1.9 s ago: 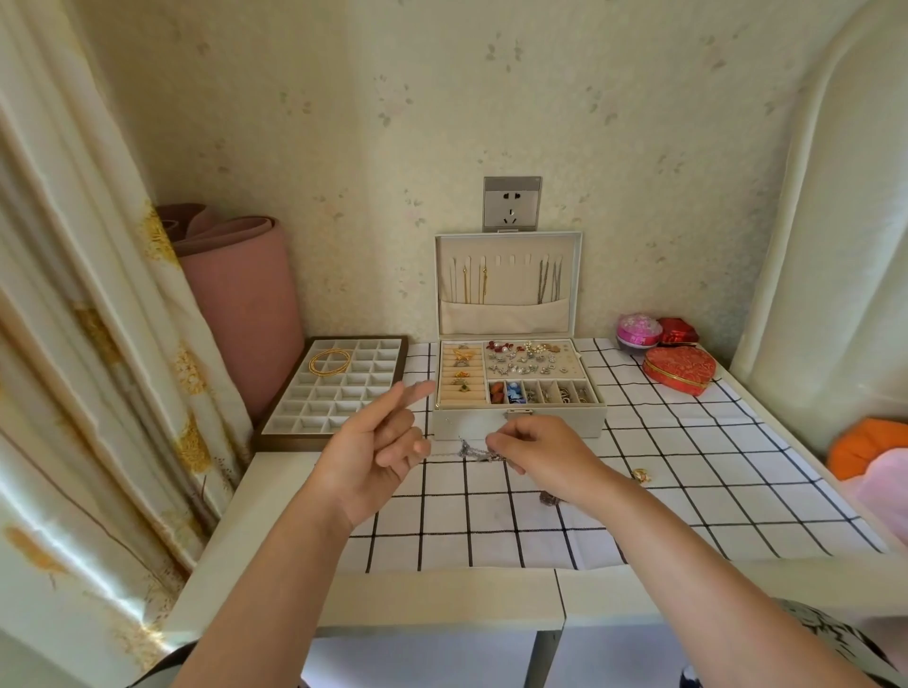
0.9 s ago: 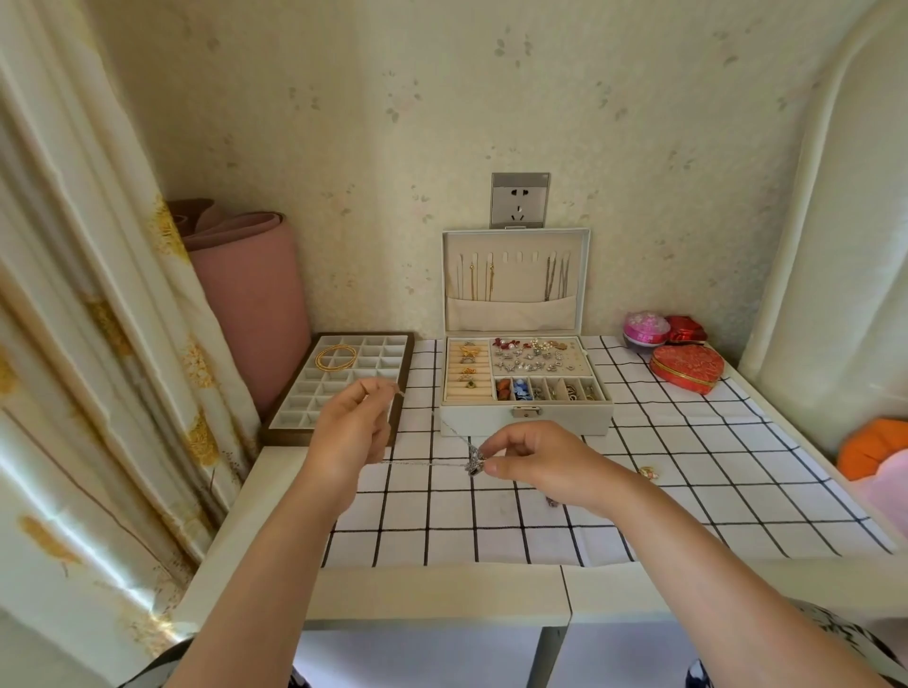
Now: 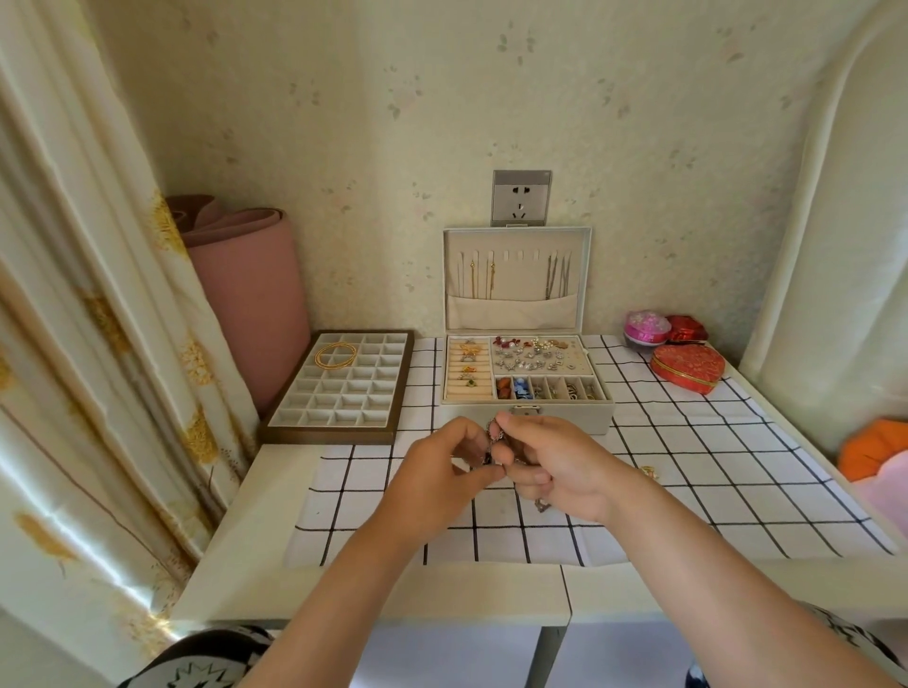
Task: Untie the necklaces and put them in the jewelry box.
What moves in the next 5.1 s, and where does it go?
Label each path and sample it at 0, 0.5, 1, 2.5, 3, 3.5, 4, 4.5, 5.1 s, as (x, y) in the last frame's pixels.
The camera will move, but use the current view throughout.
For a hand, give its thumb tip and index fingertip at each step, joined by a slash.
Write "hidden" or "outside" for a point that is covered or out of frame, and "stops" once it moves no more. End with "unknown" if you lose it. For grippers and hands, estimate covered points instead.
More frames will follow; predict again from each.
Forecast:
silver necklace with round pendant: (491, 451) (479, 442) (469, 437) (443, 450) (446, 452) (448, 486) (460, 483) stops
dark bronze chain necklace: (543, 505) (543, 505) (543, 505) (502, 475) (501, 464) (493, 485) (490, 473) (491, 474) (514, 470)
left hand: (502, 469)/(493, 452) (418, 417)/(430, 427) (406, 401)/(396, 415) (424, 398)/(422, 419) (386, 414)/(401, 423) (390, 463)/(393, 447) (477, 461)/(486, 462) (465, 456)/(458, 469) (449, 417)/(427, 443)
right hand: (496, 416)/(489, 435) (510, 435)/(506, 445) (505, 445)/(496, 452) (494, 504)/(494, 437) (504, 497)/(501, 437) (493, 519)/(485, 446) (497, 503)/(487, 431) (497, 490)/(496, 455) (520, 482)/(523, 439)

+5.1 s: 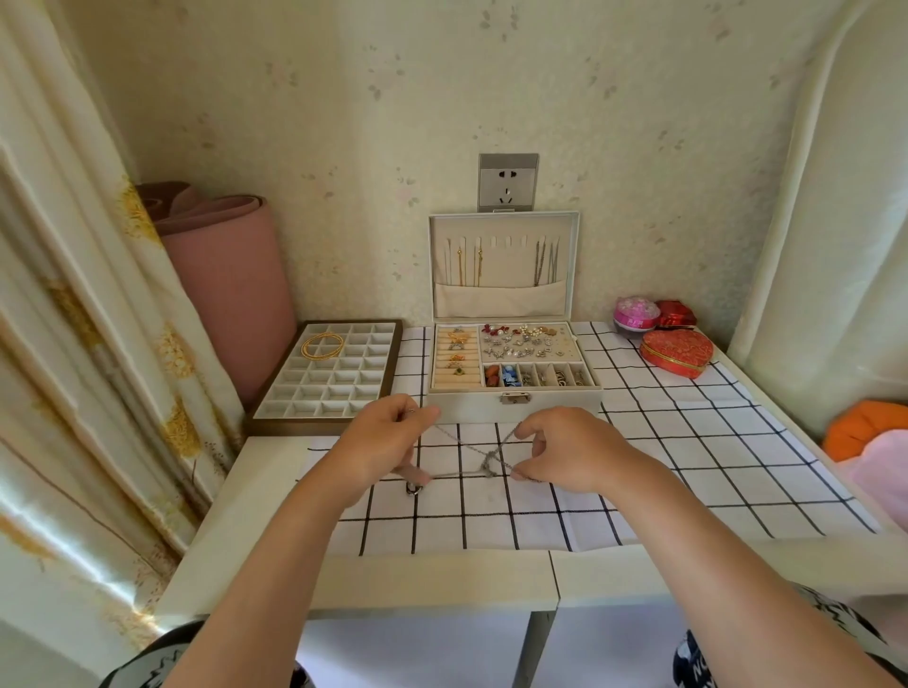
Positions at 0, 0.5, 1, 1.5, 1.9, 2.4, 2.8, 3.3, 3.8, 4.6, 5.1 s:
silver necklace with round pendant: (447, 471) (469, 491) (469, 494) (445, 503) (429, 487) (462, 485) (463, 484) (440, 482) (440, 460) (398, 435) (443, 469)
dark bronze chain necklace: (501, 458) (517, 477) (519, 484) (505, 479) (497, 471) (510, 476) (512, 475) (508, 468) (540, 471) stops
left hand: (435, 407)/(412, 432) (452, 476)/(434, 520) (471, 463)/(471, 461) (444, 414)/(451, 428) (378, 395)/(379, 400) (468, 457)/(477, 444) (444, 438)/(455, 445) (423, 438)/(430, 429) (429, 407)/(454, 407) (340, 341)/(342, 366) (482, 380)/(498, 378)
right hand: (508, 470)/(511, 427) (527, 497)/(535, 476) (501, 461)/(487, 462) (506, 465)/(481, 453) (499, 467)/(483, 451) (512, 457)/(488, 457) (507, 460)/(501, 466) (517, 451)/(507, 446) (472, 426)/(463, 435) (497, 400)/(492, 414) (487, 373)/(469, 367)

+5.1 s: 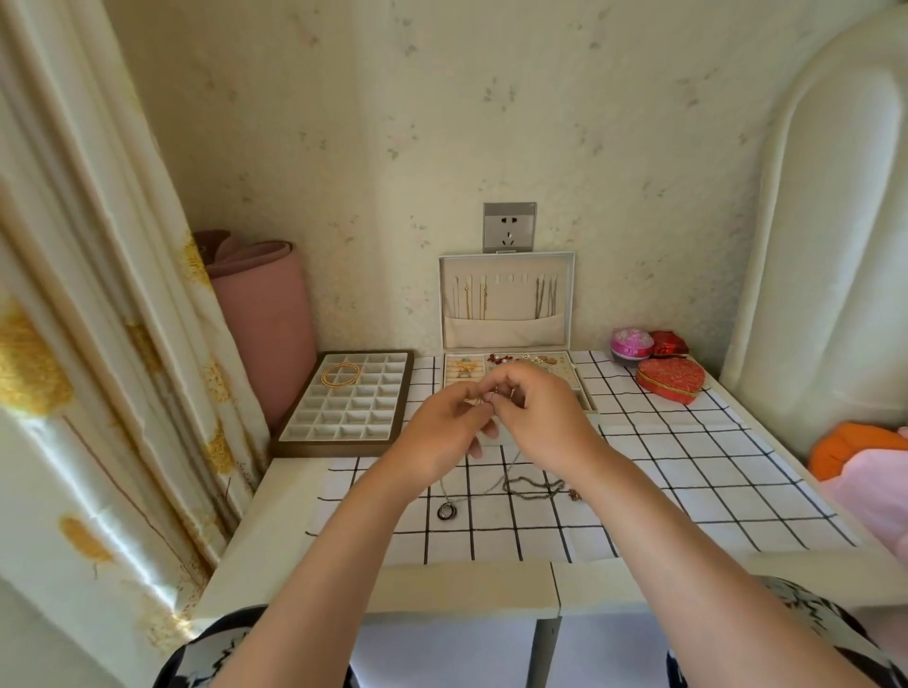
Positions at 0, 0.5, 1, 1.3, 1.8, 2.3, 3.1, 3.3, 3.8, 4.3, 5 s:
silver necklace with round pendant: (454, 482) (524, 408) (530, 292) (515, 287) (511, 307) (510, 316) (503, 311) (503, 310) (500, 293) stops
left hand: (488, 402)/(502, 401) (531, 304)/(532, 324) (502, 203)/(496, 222) (489, 234)/(484, 242) (490, 265)/(487, 278) (495, 292)/(494, 302) (486, 324)/(490, 306) (485, 322)/(489, 305) (491, 320)/(492, 312) (491, 321)/(490, 314) (531, 371)/(539, 376)
right hand: (493, 396)/(476, 391) (522, 313)/(506, 314) (543, 198)/(557, 221) (515, 233)/(517, 249) (503, 259)/(517, 279) (508, 294)/(517, 305) (503, 348)/(509, 344) (518, 341)/(515, 343) (496, 294)/(492, 286) (498, 331)/(494, 329) (542, 385)/(535, 386)

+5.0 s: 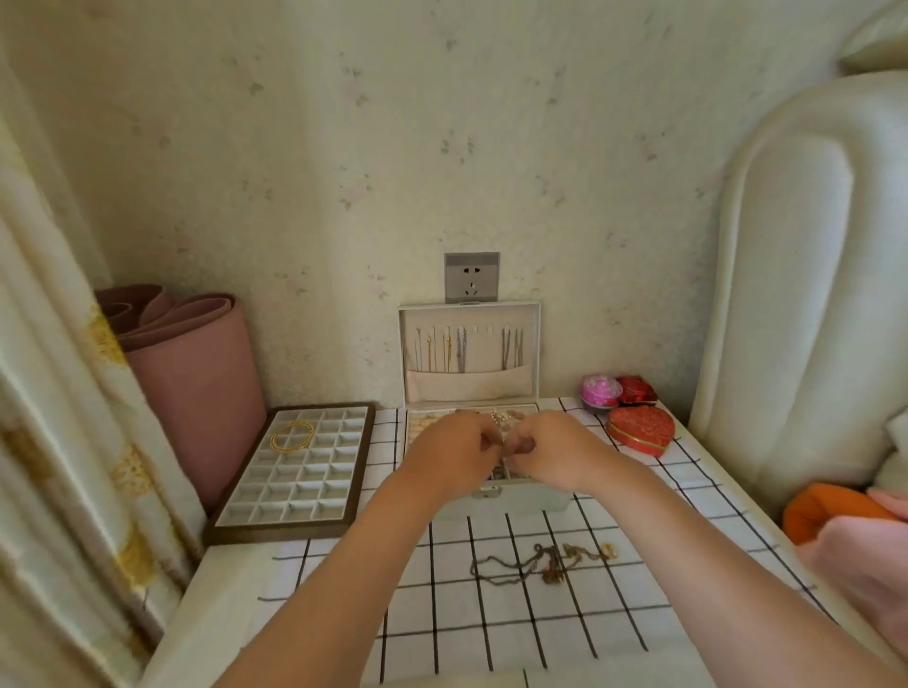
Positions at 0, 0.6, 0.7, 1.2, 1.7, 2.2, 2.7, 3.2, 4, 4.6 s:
dark bronze chain necklace: (522, 566) (524, 566) (512, 559) (529, 573) (501, 558) (458, 568) (443, 569) (432, 566) (455, 564) (454, 565)
gold necklace with gold pendant: (589, 553) hidden hidden hidden (530, 564) (489, 538) (489, 537) (558, 554) (532, 552) (495, 507)
left hand: (497, 445)/(506, 448) (498, 564)/(500, 560) (469, 559)/(469, 554) (527, 558)/(528, 544) (492, 523)/(500, 534) (481, 512)/(486, 525) (452, 525)/(454, 534) (449, 494)/(448, 512) (459, 487)/(445, 480) (464, 494)/(460, 480)
right hand: (509, 460)/(502, 462) (550, 589)/(538, 558) (557, 591)/(535, 555) (545, 584)/(532, 560) (542, 571)/(528, 557) (489, 552)/(484, 528) (486, 537)/(475, 533) (485, 506)/(477, 517) (485, 484)/(474, 501) (469, 527)/(476, 488)

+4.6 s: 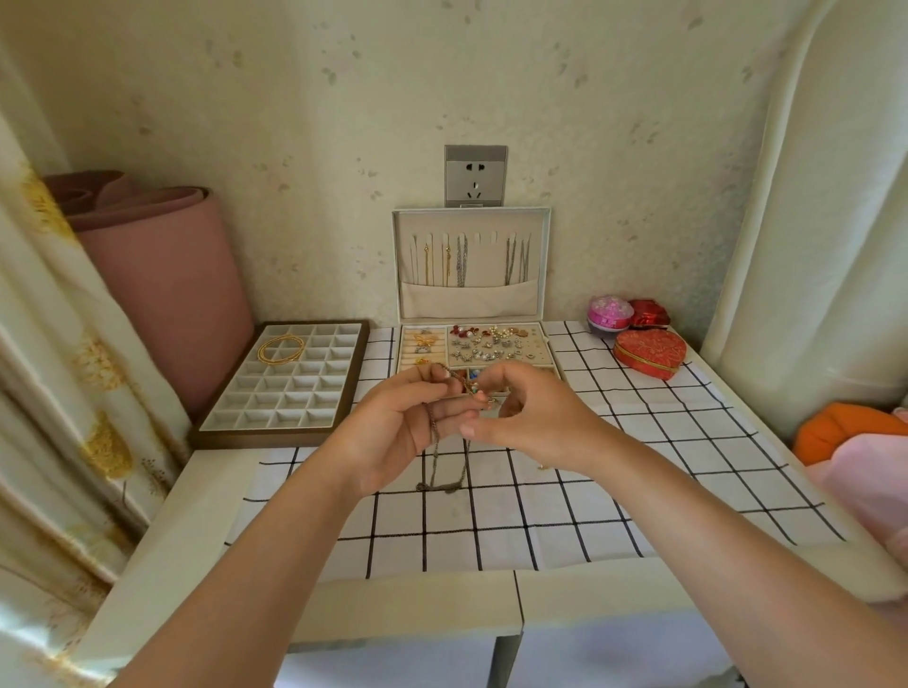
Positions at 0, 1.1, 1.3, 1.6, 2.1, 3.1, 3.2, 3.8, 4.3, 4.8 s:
dark bronze chain necklace: (444, 465) (446, 477) (448, 481) (456, 478) (453, 486) (459, 517) (456, 516) (414, 496) (431, 498) (444, 497)
gold necklace with gold pendant: (490, 407) (499, 444) (502, 451) (502, 453) (500, 456) (486, 479) (486, 482) (475, 486) (472, 488) (453, 498)
left hand: (456, 392)/(453, 379) (455, 415)/(466, 435) (470, 431)/(480, 435) (480, 425)/(489, 434) (457, 414)/(465, 423) (462, 482)/(465, 475) (454, 471)/(455, 468) (330, 462)/(339, 460) (417, 479)/(416, 476) (451, 491)/(451, 481)
right hand: (461, 426)/(470, 389) (494, 363)/(485, 384) (481, 384)/(474, 400) (485, 383)/(484, 402) (485, 400)/(504, 400) (499, 472)/(481, 458) (500, 471)/(486, 461) (509, 474)/(480, 461) (491, 478)/(490, 485) (446, 493)/(444, 487)

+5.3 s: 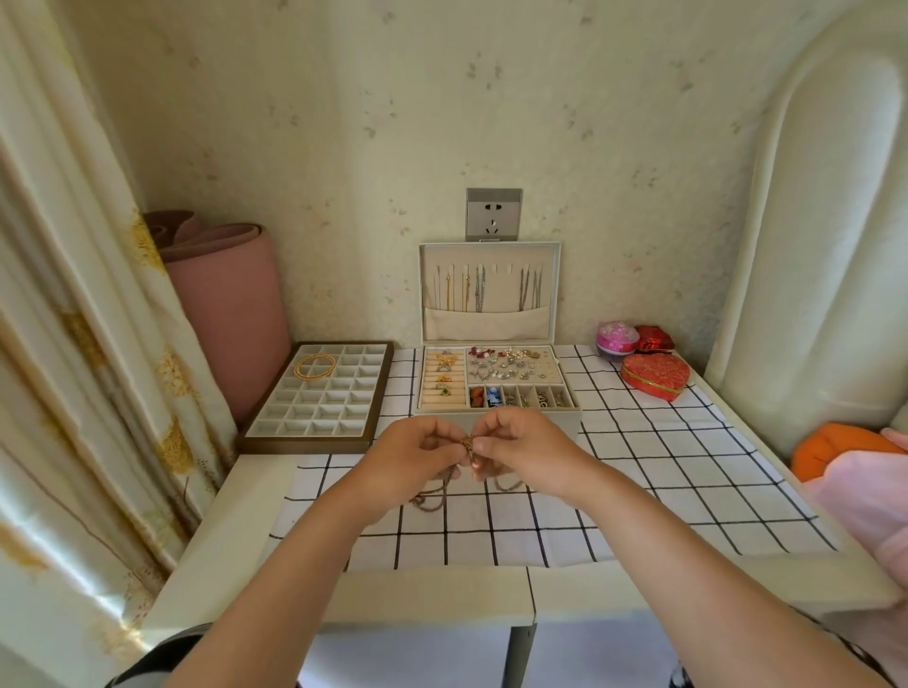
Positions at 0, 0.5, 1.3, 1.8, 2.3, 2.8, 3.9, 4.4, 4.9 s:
dark bronze chain necklace: (437, 489) (437, 491) (443, 465) (427, 492) (437, 456) (456, 443) (454, 450) (478, 473) (471, 486)
gold necklace with gold pendant: (498, 477) (487, 474) (487, 470) (484, 469) (466, 427) (490, 472) (490, 472) (498, 481) (489, 485)
left hand: (462, 452)/(467, 445) (463, 449)/(472, 460) (464, 431)/(471, 432) (464, 436)/(476, 449) (451, 413)/(464, 432) (458, 432)/(463, 443) (431, 439)/(446, 454) (467, 465)/(472, 472) (466, 468)/(459, 483)
right hand: (475, 445)/(471, 443) (474, 446)/(463, 444) (473, 421)/(471, 431) (475, 420)/(476, 445) (472, 418)/(472, 439) (467, 422)/(464, 434) (509, 437)/(508, 429) (510, 473)/(499, 455) (503, 471)/(508, 481)

